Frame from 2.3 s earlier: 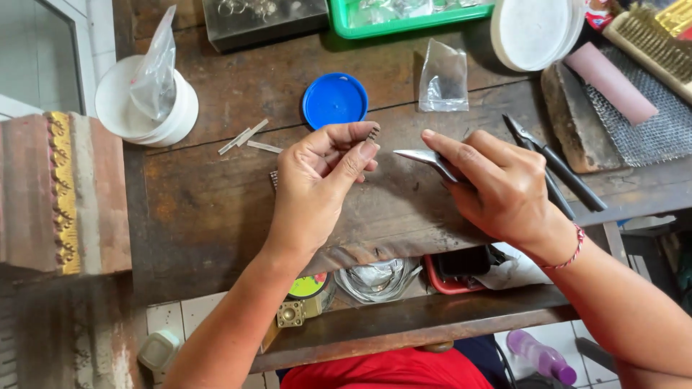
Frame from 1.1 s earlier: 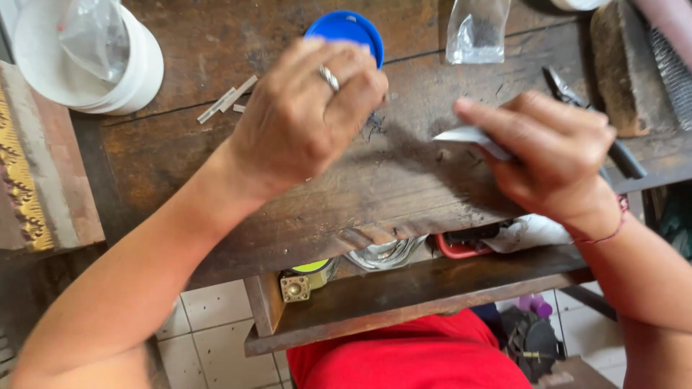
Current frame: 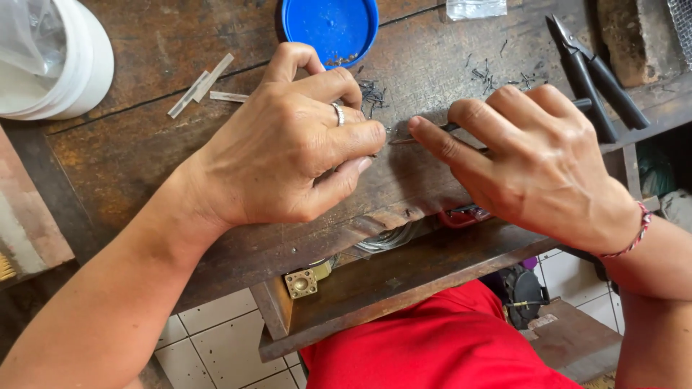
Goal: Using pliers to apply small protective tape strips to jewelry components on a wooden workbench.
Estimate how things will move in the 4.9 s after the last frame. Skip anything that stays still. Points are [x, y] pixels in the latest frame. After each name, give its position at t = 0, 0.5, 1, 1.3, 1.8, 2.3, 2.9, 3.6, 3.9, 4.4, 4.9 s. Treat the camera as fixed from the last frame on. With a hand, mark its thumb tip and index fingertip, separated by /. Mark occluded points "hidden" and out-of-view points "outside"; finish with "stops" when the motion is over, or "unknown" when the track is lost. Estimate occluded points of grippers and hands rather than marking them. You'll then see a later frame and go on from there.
steel pliers with black handles: [487, 122] [477, 124] [483, 126] [474, 133] [470, 145] [468, 155] [474, 136] stops
small silver jewelry strip with dark bands: [372, 157] [375, 159] [385, 165] [379, 160] [366, 133] [365, 137] [383, 153] hidden hidden hidden hidden
left hand: [366, 154]/[362, 152] [371, 155]/[361, 155] [381, 162]/[377, 163] [373, 158]/[367, 156] [365, 129]/[354, 134] [362, 134]/[354, 137] [376, 155]/[369, 152] [372, 153]/[367, 157] stops
right hand: [445, 130]/[414, 123] [437, 128]/[405, 121] [457, 133]/[415, 121] [452, 142]/[412, 133] [436, 158]/[408, 136] [440, 155]/[409, 141] [434, 131]/[406, 125] [432, 137]/[406, 125] [428, 141]/[405, 125] stops

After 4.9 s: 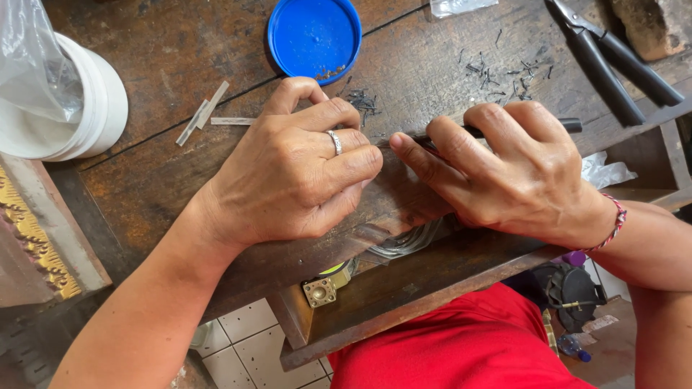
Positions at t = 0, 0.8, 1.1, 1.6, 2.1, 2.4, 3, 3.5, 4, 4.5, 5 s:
steel pliers with black handles: [465, 138] [459, 136] [458, 126] [453, 122] [459, 129] [487, 109] [533, 133] [474, 135] [464, 133] stops
small silver jewelry strip with dark bands: hidden hidden hidden [329, 112] [312, 91] [302, 82] [372, 166] [372, 163] [374, 164] [368, 155] [369, 151]
left hand: [361, 160]/[358, 171] [358, 156]/[349, 167] [353, 135]/[343, 145] [324, 104]/[313, 111] [303, 81]/[299, 93] [301, 85]/[291, 95] [364, 163]/[363, 164] [366, 161]/[365, 158] [368, 162]/[368, 157] [362, 159]/[366, 153] [367, 154]/[369, 146]
right hand: [416, 146]/[392, 133] [419, 151]/[386, 133] [423, 131]/[392, 130] [427, 129]/[389, 125] [431, 141]/[399, 130] [449, 119]/[417, 116] [511, 136]/[481, 103] [487, 123]/[401, 136] [455, 131]/[389, 134] [453, 131]/[391, 134] [455, 129]/[392, 130]

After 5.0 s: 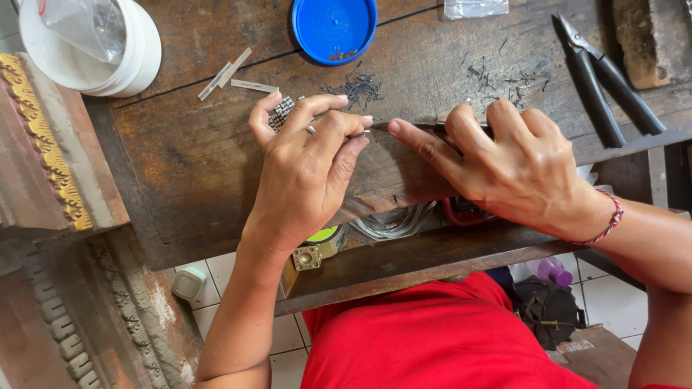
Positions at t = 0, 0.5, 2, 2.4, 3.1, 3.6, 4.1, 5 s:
steel pliers with black handles: [456, 130] [514, 119] [501, 134] [499, 135] [493, 138] [498, 122] [494, 122] [452, 93]
small silver jewelry strip with dark bands: [364, 132] [382, 56] [415, 84] [415, 87] [415, 92] [414, 97] [412, 95] [226, 144]
left hand: [362, 135]/[366, 128] [393, 78]/[393, 67] [422, 103]/[413, 98] [422, 102]/[413, 99] [417, 105]/[414, 107] [416, 106]/[415, 106] [415, 110]/[410, 105] [229, 152]/[227, 150]
right hand: [446, 125]/[389, 117] [485, 121]/[462, 82] [480, 129]/[456, 91] [481, 129]/[456, 92] [483, 127]/[453, 98] [493, 118]/[459, 93] [489, 118]/[457, 95] [447, 90]/[396, 77]

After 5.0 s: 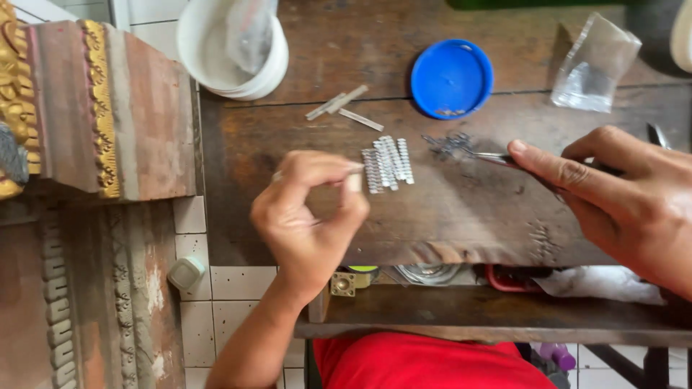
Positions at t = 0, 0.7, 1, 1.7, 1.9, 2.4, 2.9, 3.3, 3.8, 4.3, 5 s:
steel pliers with black handles: [568, 175] [560, 143] [578, 137] [570, 123] [572, 148] [576, 149] [565, 166] [594, 170] [578, 288] [553, 291] [556, 259]
small silver jewelry strip with dark bands: [355, 171] [304, 181] [310, 175] [318, 170] [321, 169] [328, 166] [332, 163] [348, 162] [569, 237] [557, 244] [531, 203]
left hand: [353, 178]/[357, 177] [302, 178]/[298, 185] [307, 175]/[304, 179] [315, 170]/[317, 175] [317, 169]/[318, 174] [323, 166]/[324, 173] [327, 162]/[327, 169] [345, 164]/[344, 169] [562, 246]/[558, 248] [551, 248]/[553, 246] [529, 210]/[525, 216]
right hand: [557, 169]/[516, 147] [578, 137]/[497, 120] [593, 134]/[517, 120] [589, 119]/[501, 115] [590, 147]/[507, 138] [594, 151]/[515, 136] [605, 172]/[509, 144] [597, 178]/[541, 144] [589, 309]/[533, 269] [555, 304]/[511, 269] [567, 261]/[559, 225]

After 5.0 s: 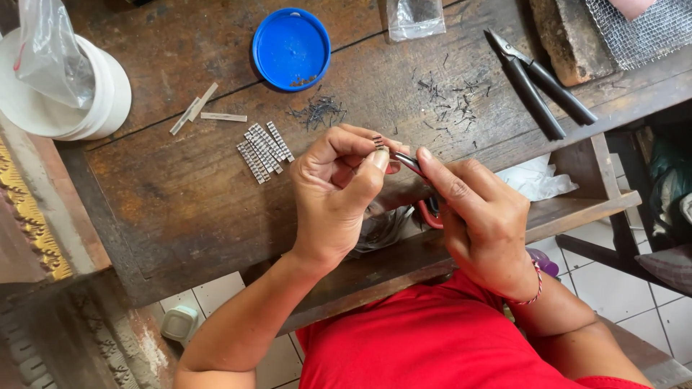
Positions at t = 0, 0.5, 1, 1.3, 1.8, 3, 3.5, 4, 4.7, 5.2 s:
steel pliers with black handles: [438, 188] [436, 187] [450, 188] [448, 187] [451, 182] [459, 184] [438, 184] [455, 200] [444, 182] [447, 172]
small silver jewelry strip with dark bands: [379, 146] [380, 147] [385, 154] [387, 154] [389, 153] [405, 155] [385, 155] [405, 180] [394, 145] [390, 144]
left hand: [382, 153]/[379, 160] [384, 154]/[378, 161] [384, 159]/[377, 168] [388, 163]/[384, 166] [390, 163]/[385, 163] [395, 158]/[394, 153] [382, 160]/[378, 158] [400, 182]/[389, 174] [395, 159]/[387, 144] [387, 160]/[382, 156]
right hand: [452, 186]/[425, 157] [449, 188]/[424, 156] [450, 178]/[427, 154] [456, 176]/[425, 155] [473, 169]/[427, 154] [458, 175]/[435, 148] [447, 175]/[418, 149] [438, 218]/[406, 186] [455, 177]/[422, 140] [457, 159]/[411, 141]

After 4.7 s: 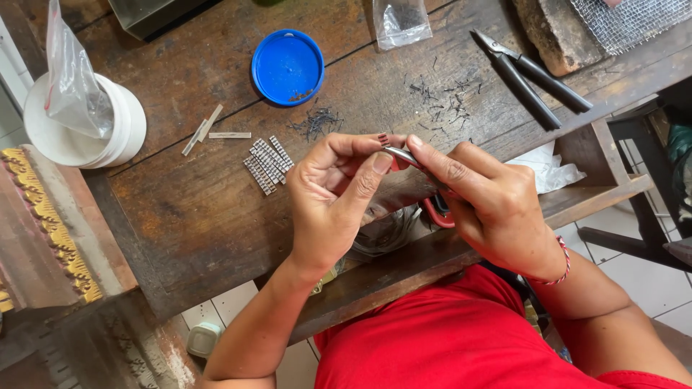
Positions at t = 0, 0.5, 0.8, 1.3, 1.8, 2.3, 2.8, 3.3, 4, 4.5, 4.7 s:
steel pliers with black handles: [441, 182] [443, 171] [429, 158] [414, 140] [405, 147] [405, 150] [433, 152] [406, 134] [402, 137] stops
small silver jewelry strip with dark bands: [387, 149] [385, 149] [352, 142] [317, 158] [333, 165] [327, 150] [314, 118] [338, 196] [340, 188] [344, 187] [345, 187]
left hand: [388, 163]/[380, 149] [382, 165]/[377, 161] [349, 152]/[346, 149] [306, 163]/[315, 164] [325, 168]/[332, 165] [321, 156]/[321, 159] [319, 130]/[315, 128] [320, 194]/[329, 193] [316, 183]/[328, 191] stops
right hand: [453, 175]/[415, 143] [453, 158]/[404, 144] [434, 141]/[389, 135] [407, 141]/[362, 147] [391, 153]/[351, 151] [398, 153]/[358, 151] [423, 140]/[389, 133] [393, 135]/[352, 141] [393, 144]/[351, 145] [395, 137]/[351, 149] [391, 134]/[350, 153]

